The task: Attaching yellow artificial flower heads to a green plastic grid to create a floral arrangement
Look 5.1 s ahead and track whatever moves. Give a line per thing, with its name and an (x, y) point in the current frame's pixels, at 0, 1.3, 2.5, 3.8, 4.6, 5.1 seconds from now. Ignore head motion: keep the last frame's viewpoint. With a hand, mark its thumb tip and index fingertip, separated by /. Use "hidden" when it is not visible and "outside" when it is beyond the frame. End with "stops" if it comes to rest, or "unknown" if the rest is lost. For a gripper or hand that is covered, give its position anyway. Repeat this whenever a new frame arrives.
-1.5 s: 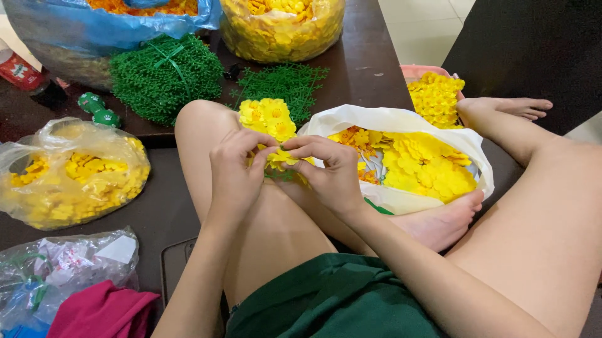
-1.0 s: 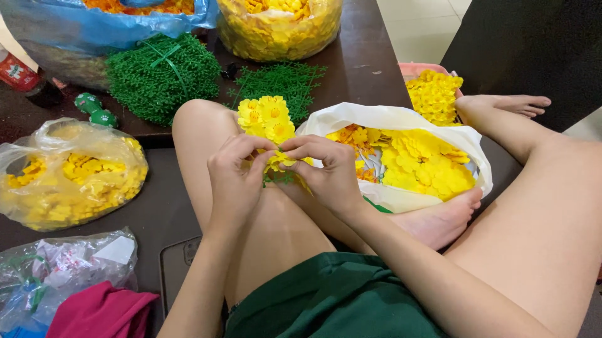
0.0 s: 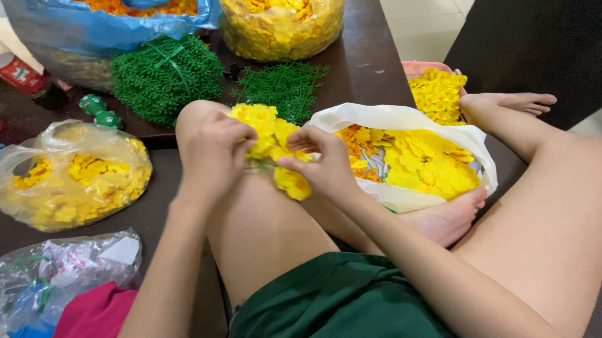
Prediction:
yellow artificial flower head: hidden hidden (396, 151) (408, 156) (441, 163) (431, 163)
left hand: (251, 141)/(253, 140) (361, 151)/(362, 149) (372, 144)/(375, 146) (403, 152)/(407, 150) (412, 152)/(402, 147) (427, 150)/(421, 145)
right hand: (275, 164)/(288, 141) (393, 151)/(392, 149) (396, 156)/(397, 142) (410, 155)/(416, 156) (446, 161)/(454, 153) (437, 168)/(443, 160)

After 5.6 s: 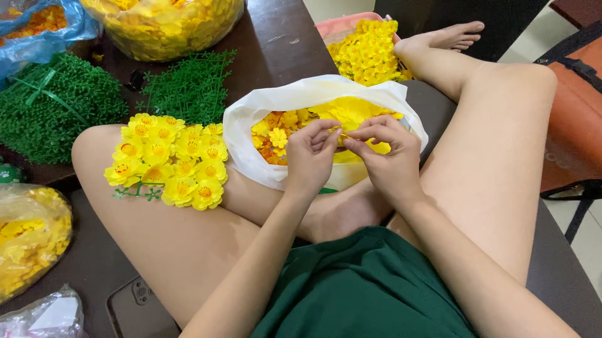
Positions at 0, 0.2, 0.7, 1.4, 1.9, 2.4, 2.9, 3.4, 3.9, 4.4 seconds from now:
yellow artificial flower head: (342, 136) (347, 132) (353, 135) (335, 144) (329, 141) (334, 144) (336, 145) (298, 148) (179, 181) (151, 176)
left hand: (340, 130)/(342, 121) (341, 132)/(347, 124) (326, 124)/(316, 124) (308, 144)/(309, 122) (324, 134)/(320, 127) (328, 134)/(329, 127) (330, 142)/(332, 138) (245, 141)/(252, 146) (95, 204)/(91, 205) (106, 172)/(101, 166)
right hand: (344, 139)/(349, 133) (346, 139)/(353, 130) (344, 139)/(352, 126) (331, 152)/(338, 133) (332, 152)/(335, 144) (336, 148)/(339, 141) (336, 147)/(342, 141) (292, 161)/(292, 145) (155, 203)/(151, 182) (117, 195)/(110, 190)

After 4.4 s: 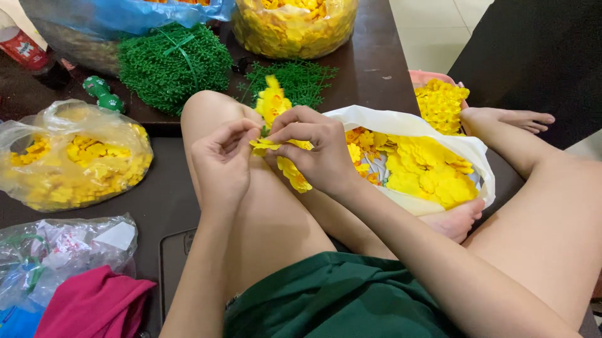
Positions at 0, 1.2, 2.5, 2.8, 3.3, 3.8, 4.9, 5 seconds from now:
yellow artificial flower head: (265, 145) (271, 156) (241, 147) stops
yellow artificial flower head: hidden hidden hidden hidden hidden (399, 163) (413, 175) (415, 175)
left hand: (257, 127)/(257, 121) (267, 148)/(265, 144) (364, 154)/(357, 149) (363, 144)/(358, 144) (367, 140)/(360, 148) (384, 142)/(383, 138) (412, 162)/(412, 157) (415, 163)/(417, 158)
right hand: (268, 148)/(269, 141) (273, 153)/(278, 149) (386, 162)/(389, 155) (390, 164)/(392, 153) (401, 170)/(399, 158) (401, 165)/(402, 161) (413, 183)/(420, 176) (415, 181)/(422, 176)

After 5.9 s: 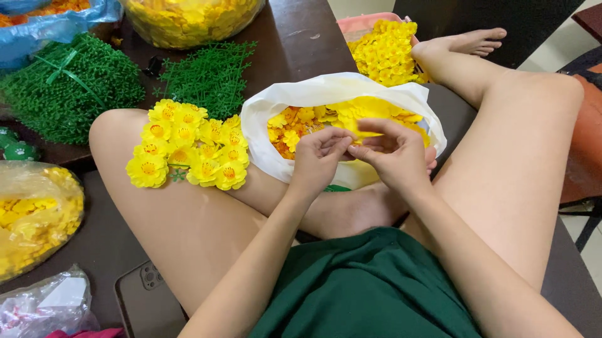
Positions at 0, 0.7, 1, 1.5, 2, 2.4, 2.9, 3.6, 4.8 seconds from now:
yellow artificial flower head: (353, 143) (361, 137) (346, 136) (350, 136) (353, 132) (391, 119) (390, 118) (351, 142) (222, 153)
left hand: (350, 138)/(354, 134) (341, 136)/(334, 129) (342, 132)/(339, 125) (350, 132)/(351, 123) (349, 133)/(351, 119) (337, 142)/(343, 136) (348, 162)/(361, 143) (348, 123)/(347, 121) (156, 179)/(163, 185)
right hand: (346, 150)/(359, 124) (364, 134)/(371, 118) (348, 149)/(356, 133) (352, 143)/(359, 133) (353, 142)/(363, 133) (387, 119)/(409, 96) (388, 117)/(395, 107) (348, 148)/(354, 134) (227, 160)/(232, 146)

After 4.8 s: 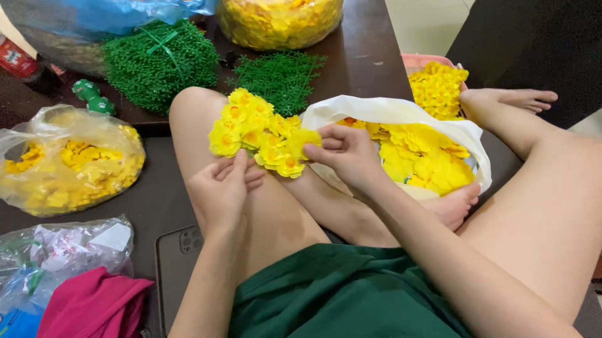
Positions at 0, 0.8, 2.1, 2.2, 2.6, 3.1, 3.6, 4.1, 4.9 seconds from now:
green grid covered with yellow flowers: (259, 133) (266, 133) (262, 131) (261, 131) (254, 128) (235, 113) (376, 62) (437, 90) (437, 90)
bare green plastic grid: hidden hidden hidden hidden hidden hidden hidden (279, 81) (237, 42)
yellow artificial flower head: (303, 143) (270, 143) (270, 155) (268, 155) (263, 150) hidden hidden hidden hidden
left hand: (244, 151)/(241, 159) (262, 147)/(262, 145) (269, 152)/(262, 145) (267, 153)/(262, 145) (260, 153)/(256, 148) (216, 116)/(212, 105) (270, 115)/(278, 120) (258, 83)/(239, 77) (211, 43)/(217, 48)
right hand: (307, 149)/(312, 139) (268, 144)/(275, 140) (273, 151)/(275, 146) (271, 152)/(275, 148) (264, 148)/(268, 143) (272, 142)/(298, 113) (394, 75)/(402, 58) (437, 77)/(450, 72) (295, 115)/(292, 110)

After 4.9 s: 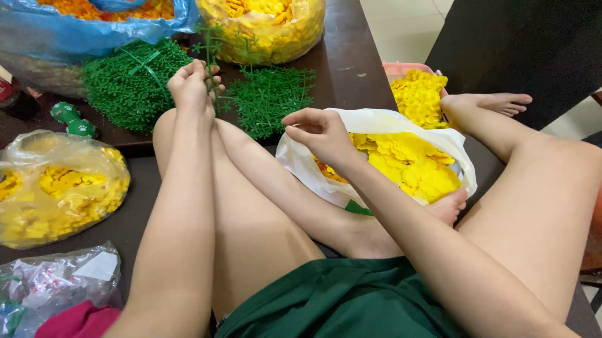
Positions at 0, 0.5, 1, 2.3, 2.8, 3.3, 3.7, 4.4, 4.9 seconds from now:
bare green plastic grid: (224, 58) (228, 101) (368, 263) (364, 257) stops
yellow artificial flower head: hidden hidden hidden hidden (368, 169) (371, 168) (375, 163) (396, 171) (428, 162)
left hand: (198, 60)/(204, 64) (217, 104)/(212, 103) (347, 212)/(343, 207) (342, 152)/(343, 155) (349, 146)/(344, 156) (361, 149)/(359, 149) (370, 158)/(371, 157) (386, 162)/(394, 164) (392, 162)/(382, 154)
right hand: (287, 129)/(283, 124) (278, 140)/(263, 123) (405, 156)/(399, 160) (375, 172)/(374, 161) (369, 173)/(370, 164) (372, 170)/(377, 163) (377, 166)/(383, 163) (396, 166)/(404, 163) (431, 159)/(434, 154)

